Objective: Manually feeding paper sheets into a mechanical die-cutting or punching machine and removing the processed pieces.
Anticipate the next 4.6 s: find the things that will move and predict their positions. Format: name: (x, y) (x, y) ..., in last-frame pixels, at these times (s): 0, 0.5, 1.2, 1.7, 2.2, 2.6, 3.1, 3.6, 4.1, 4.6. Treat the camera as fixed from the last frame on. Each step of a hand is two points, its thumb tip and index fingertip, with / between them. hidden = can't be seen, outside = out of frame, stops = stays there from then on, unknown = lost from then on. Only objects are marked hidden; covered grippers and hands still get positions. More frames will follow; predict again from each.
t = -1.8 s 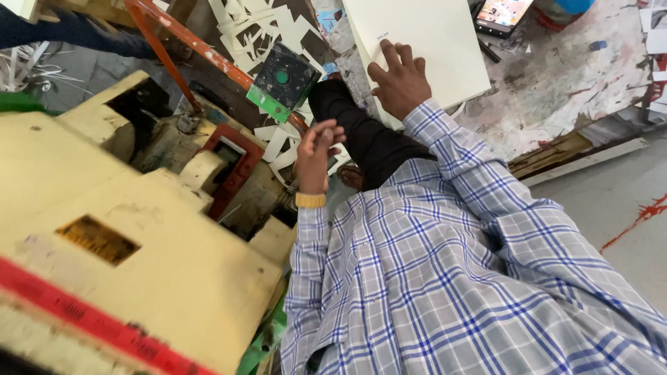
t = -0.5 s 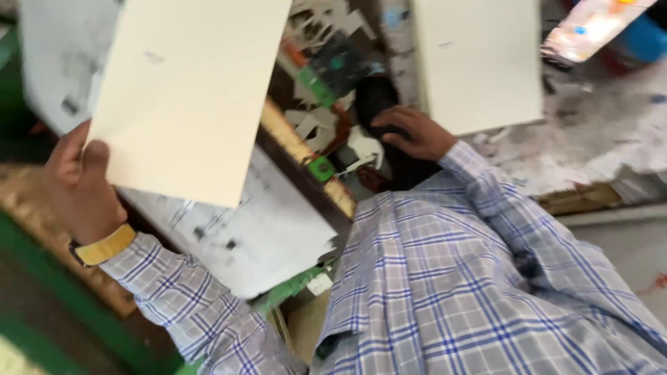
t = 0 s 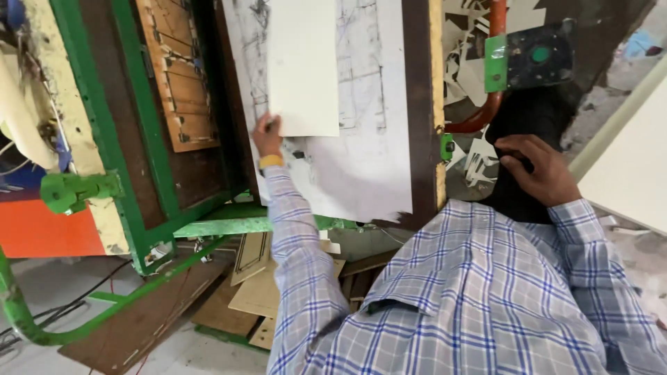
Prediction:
cream paper sheet: (303, 57) (327, 1) (491, 60) (491, 60) (491, 60) (491, 60) (491, 60) (491, 60) (491, 60) hidden
cream paper sheet: (634, 156) (634, 156) (634, 156) (634, 156) (634, 156) (634, 156) (634, 156) outside (576, 31) (307, 70)
left hand: (279, 116)/(271, 109) (292, 135)/(290, 131) (267, 172)/(250, 160) (499, 194)/(503, 187) (534, 183)/(540, 181) (566, 173)/(572, 171) (596, 201)/(601, 205) (632, 200)/(631, 203) (499, 34)/(510, 23) (261, 122)/(262, 111)
right hand: (504, 159)/(502, 142) (541, 103)/(564, 65) (584, 133)/(630, 113) (622, 166)/(652, 156) (622, 169)/(658, 153) (617, 169)/(653, 153) (620, 170)/(652, 151) (639, 164)/(643, 159) (615, 165)/(622, 152) (527, 154)/(527, 141)

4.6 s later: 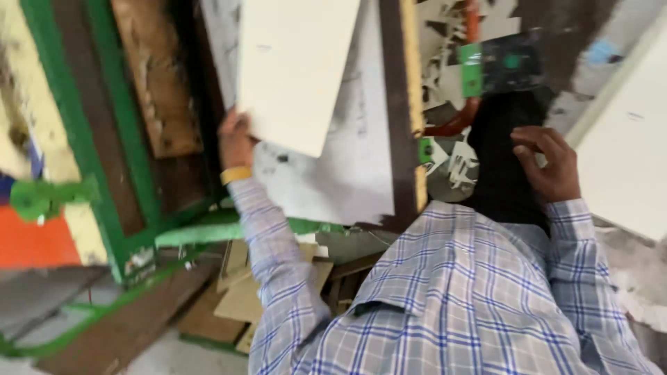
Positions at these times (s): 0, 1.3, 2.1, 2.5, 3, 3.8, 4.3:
cream paper sheet: (295, 63) hidden hidden hidden (372, 53) (372, 53) hidden
cream paper sheet: (628, 141) (628, 141) (628, 141) (628, 141) (628, 141) (591, 115) outside
left hand: (248, 115)/(249, 104) (277, 205)/(282, 196) (482, 193)/(486, 187) (480, 215)/(484, 206) (471, 259)/(478, 250) (540, 143)/(542, 133) (302, 82)/(295, 63)
right hand: (517, 145)/(517, 133) (578, 166)/(609, 146) (591, 170)/(603, 157) (589, 171)/(605, 160) (588, 173)/(605, 159) (617, 187)/(658, 176) (475, 117)/(488, 81)

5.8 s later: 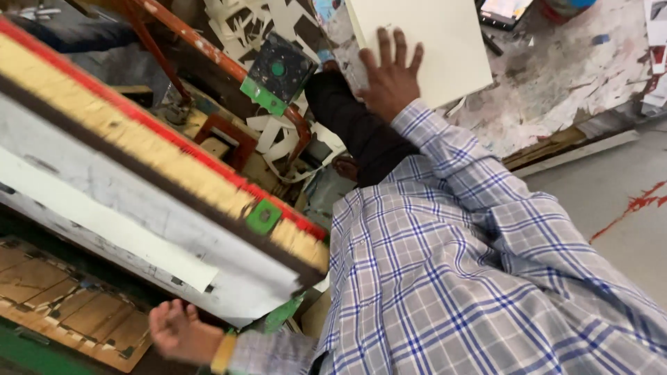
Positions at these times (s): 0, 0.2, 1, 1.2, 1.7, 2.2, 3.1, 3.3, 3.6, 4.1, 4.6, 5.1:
cream paper sheet: (425, 36) (425, 36) (425, 36) (425, 36) (425, 36) (425, 36) (421, 30) (398, 36) (251, 64) (94, 255) (119, 217) (103, 216)
right hand: (356, 95)/(357, 61) (382, 88)/(377, 62) (392, 86)/(387, 69) (391, 87)/(386, 71) (385, 86)/(384, 72) (386, 91)/(383, 74) (389, 81)/(383, 61) (400, 68)/(402, 50) (381, 106)/(377, 98) (328, 139)/(325, 137) (300, 128)/(284, 112) (291, 123)/(271, 101)

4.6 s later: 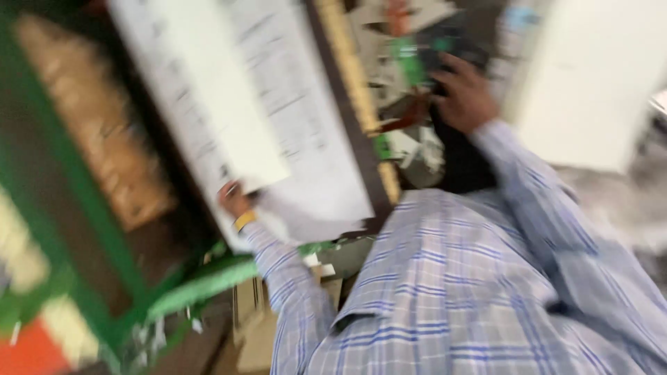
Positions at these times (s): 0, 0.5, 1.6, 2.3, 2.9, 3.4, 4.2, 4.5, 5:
cream paper sheet: (221, 83) (215, 73) hidden hidden (252, 73) (252, 73) hidden hidden hidden
cream paper sheet: (589, 78) (589, 78) (589, 78) (589, 78) (581, 90) (488, 40) (227, 122) (225, 95) (221, 58)
left hand: (239, 181)/(234, 180) (238, 200)/(225, 198) (442, 164)/(449, 159) (492, 130)/(499, 127) (530, 120)/(536, 145) (416, 61)/(418, 63) (227, 181)/(217, 180) (233, 182)/(228, 182) (232, 181)/(230, 179)
right hand: (438, 99)/(436, 75) (432, 90)/(429, 59) (527, 131)/(544, 115) (529, 130)/(541, 114) (548, 121)/(556, 97) (513, 141)/(517, 127) (416, 148)/(409, 140) (416, 107)/(424, 87) (449, 101)/(456, 66)

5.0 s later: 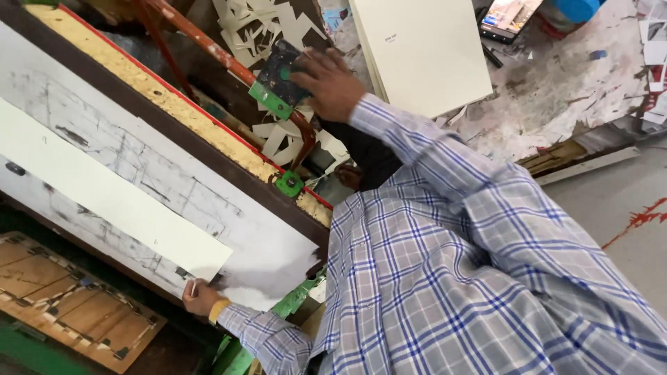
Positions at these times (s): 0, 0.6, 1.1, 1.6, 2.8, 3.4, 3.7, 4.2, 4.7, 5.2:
cream paper sheet: (106, 191) hidden hidden hidden (72, 199) hidden hidden hidden hidden hidden
cream paper sheet: (424, 44) (424, 44) (424, 44) (424, 44) (400, 27) (120, 214) (159, 235) (124, 210) (122, 193) hidden
left hand: (192, 282)/(188, 281) (290, 238)/(291, 225) (335, 198)/(339, 186) (339, 215)/(344, 201) (367, 93)/(372, 89) (67, 312)/(54, 297) (166, 303)/(158, 298) (191, 283)/(185, 286) (199, 284)/(192, 286) (318, 263)/(320, 243)
right hand: (311, 104)/(295, 75) (379, 91)/(370, 66) (388, 87)/(385, 74) (385, 88)/(386, 74) (390, 75)/(386, 60) (330, 139)/(321, 131) (311, 155)/(302, 149) (300, 133)/(287, 115) (324, 118)/(311, 93) (394, 97)/(383, 79)

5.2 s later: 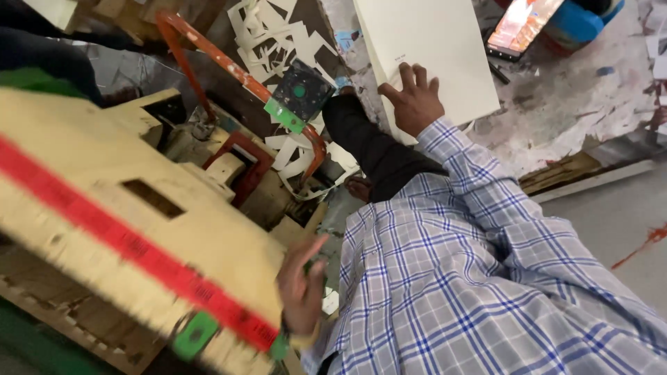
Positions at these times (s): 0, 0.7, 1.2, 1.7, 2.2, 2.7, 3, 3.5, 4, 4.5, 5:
cream paper sheet: (429, 50) (429, 50) (429, 50) (429, 50) (412, 58) (177, 107) (112, 216) (144, 202) (152, 236) (139, 227) (146, 209)
left hand: (317, 259)/(320, 240) (341, 209)/(344, 198) (349, 233)/(355, 220) (331, 233)/(341, 216) (394, 121)/(399, 120) (106, 192)/(105, 171) (143, 324)/(136, 320) (192, 276)/(187, 274) (194, 281)/(190, 286) (186, 279)/(183, 283) (178, 257)/(173, 263)
right hand: (398, 106)/(388, 88) (399, 113)/(398, 102) (396, 114)/(396, 101) (396, 115)/(396, 99) (400, 101)/(398, 83) (381, 126)/(377, 118) (357, 136)/(352, 131) (340, 143)/(333, 138) (320, 150)/(314, 146) (283, 126)/(276, 115) (294, 133)/(286, 121)

